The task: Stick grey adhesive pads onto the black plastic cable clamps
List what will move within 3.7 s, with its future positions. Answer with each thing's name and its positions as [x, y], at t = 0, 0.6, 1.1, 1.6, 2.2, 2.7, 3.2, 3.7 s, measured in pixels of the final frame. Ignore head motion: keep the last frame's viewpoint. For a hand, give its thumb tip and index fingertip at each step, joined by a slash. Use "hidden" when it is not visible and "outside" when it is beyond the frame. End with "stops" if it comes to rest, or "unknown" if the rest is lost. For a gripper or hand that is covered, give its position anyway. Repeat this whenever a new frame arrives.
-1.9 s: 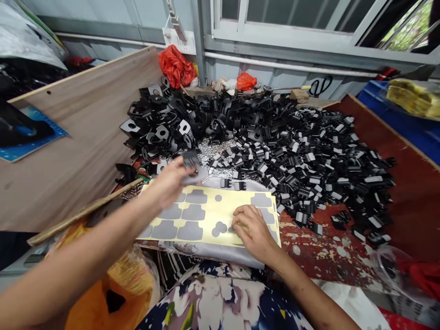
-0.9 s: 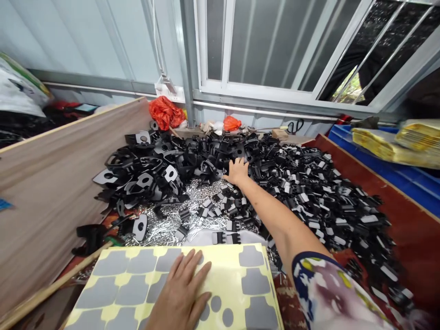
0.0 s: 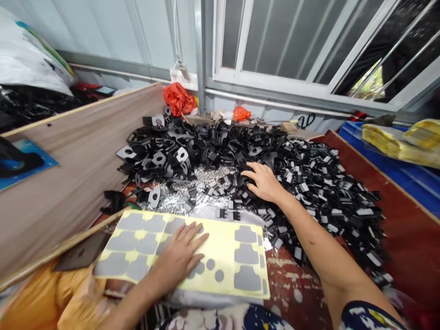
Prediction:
black plastic cable clamp: hidden [256, 201] [249, 268] [257, 249] [245, 283] [241, 290] [242, 290] [240, 295]
grey adhesive pad: [247, 279] [247, 279] [247, 279] [247, 279] [255, 303] [242, 295] [243, 297] [240, 303]
left hand: [199, 249]/[207, 234] [192, 251]/[200, 236] [254, 280]/[248, 239] [269, 257]/[260, 234] [245, 270]/[248, 255] [234, 272]/[242, 258] [233, 269]/[244, 260] [239, 288]/[244, 263]
right hand: [250, 183]/[243, 173] [261, 194]/[257, 187] [258, 257]/[253, 241] [261, 291]/[254, 291] [271, 296]/[275, 294] [257, 290]/[260, 290] [259, 293]/[262, 294] [257, 292]/[258, 294]

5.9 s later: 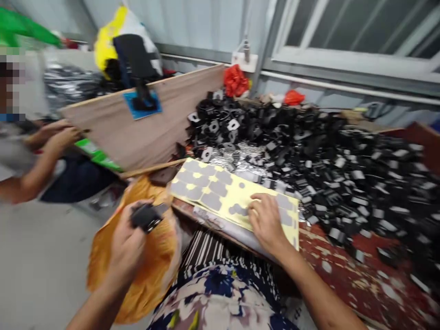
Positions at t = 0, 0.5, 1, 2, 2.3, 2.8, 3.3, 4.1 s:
black plastic cable clamp: hidden hidden [280, 152] [295, 195] [296, 192] [282, 203] [277, 204] [272, 203]
grey adhesive pad: [285, 217] [285, 217] [285, 217] [285, 217] [299, 223] [284, 213] [276, 211] [273, 215]
right hand: [254, 207]/[250, 211] [250, 204]/[246, 205] [283, 160]/[284, 155] [296, 223]/[290, 224] [320, 248]/[315, 237] [301, 217]/[299, 215] [292, 213]/[291, 212] [284, 212]/[283, 205]

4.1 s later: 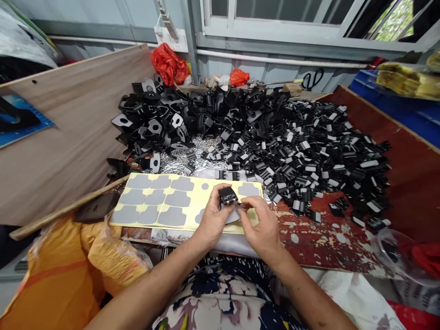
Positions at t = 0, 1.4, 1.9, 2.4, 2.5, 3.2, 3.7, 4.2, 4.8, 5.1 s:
black plastic cable clamp: [229, 203] [97, 249] hidden hidden hidden hidden hidden hidden hidden hidden
black plastic cable clamp: hidden hidden hidden [281, 127] [260, 150] [235, 223] [238, 221] hidden hidden hidden
black plastic cable clamp: hidden hidden hidden hidden hidden hidden hidden [256, 137] [259, 160] [242, 204]
grey adhesive pad: [232, 215] [107, 258] hidden hidden hidden hidden hidden hidden hidden hidden
left hand: [238, 202]/[229, 188] [102, 236]/[99, 228] unknown
right hand: [243, 208]/[239, 202] [258, 128]/[266, 123] [267, 132]/[266, 134] [276, 128]/[275, 128] [267, 152]/[259, 152] [263, 193]/[257, 194] [261, 191]/[257, 193] [256, 141]/[255, 135] [275, 161]/[262, 146] [268, 197]/[261, 183]

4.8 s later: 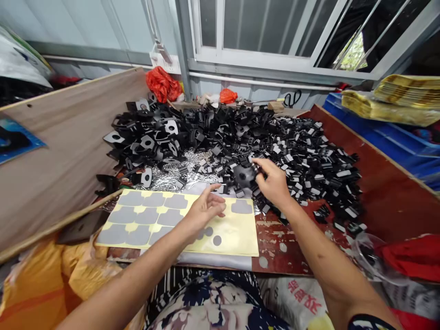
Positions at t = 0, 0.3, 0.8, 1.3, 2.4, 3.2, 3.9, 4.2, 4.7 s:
black plastic cable clamp: [246, 174] [230, 218] [236, 227] [236, 238] [236, 239] [220, 220] [208, 220] stops
grey adhesive pad: [241, 206] [241, 206] [241, 206] [241, 206] [241, 206] [251, 206] [212, 227] stops
left hand: [228, 207]/[224, 189] [238, 219]/[234, 200] [240, 238]/[241, 208] [240, 243]/[250, 221] [240, 242]/[248, 217] [226, 224]/[228, 204] [199, 205]/[211, 201] [198, 205]/[212, 201] [206, 220]/[210, 201]
right hand: [260, 175]/[248, 162] [256, 209]/[248, 196] [253, 210]/[248, 210] [254, 212]/[249, 207] [257, 216]/[246, 212] [262, 205]/[269, 195] [222, 219]/[226, 213] stops

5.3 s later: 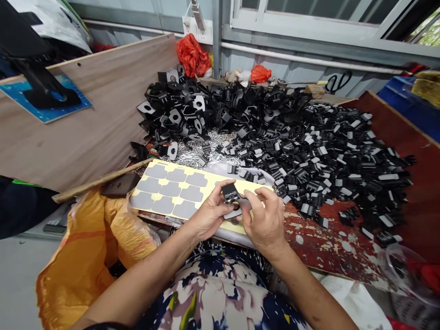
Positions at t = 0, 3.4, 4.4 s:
left hand: [238, 205]/[233, 181] [152, 204]/[160, 193] [220, 175]/[220, 158]
right hand: [246, 202]/[247, 189] [265, 164]/[257, 162] [246, 200]/[241, 198]

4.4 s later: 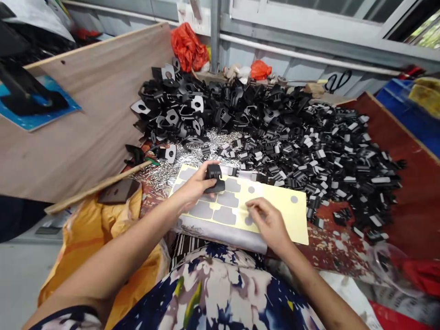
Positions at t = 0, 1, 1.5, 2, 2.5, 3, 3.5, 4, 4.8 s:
black plastic cable clamp: [214, 179] [235, 193] [235, 193] [233, 191] [233, 204] [220, 184] [220, 192] [216, 185] [220, 190]
grey adhesive pad: [225, 215] [240, 201] [236, 200] [233, 200] [233, 215] [228, 189] [230, 192] [221, 191] [224, 196]
left hand: [222, 182]/[222, 163] [232, 179]/[238, 177] [233, 179]/[241, 177] [242, 194]/[237, 177] [241, 201]/[237, 187] [227, 183]/[218, 172] [226, 191]/[212, 181] [223, 182]/[209, 176] [225, 182]/[215, 178]
right hand: [248, 207]/[243, 204] [252, 198]/[257, 195] [248, 196]/[253, 196] [246, 197]/[247, 200] [239, 205]/[239, 193] [240, 189]/[235, 191] [237, 191]/[238, 200] [249, 190]/[246, 183] [234, 188]/[229, 190]

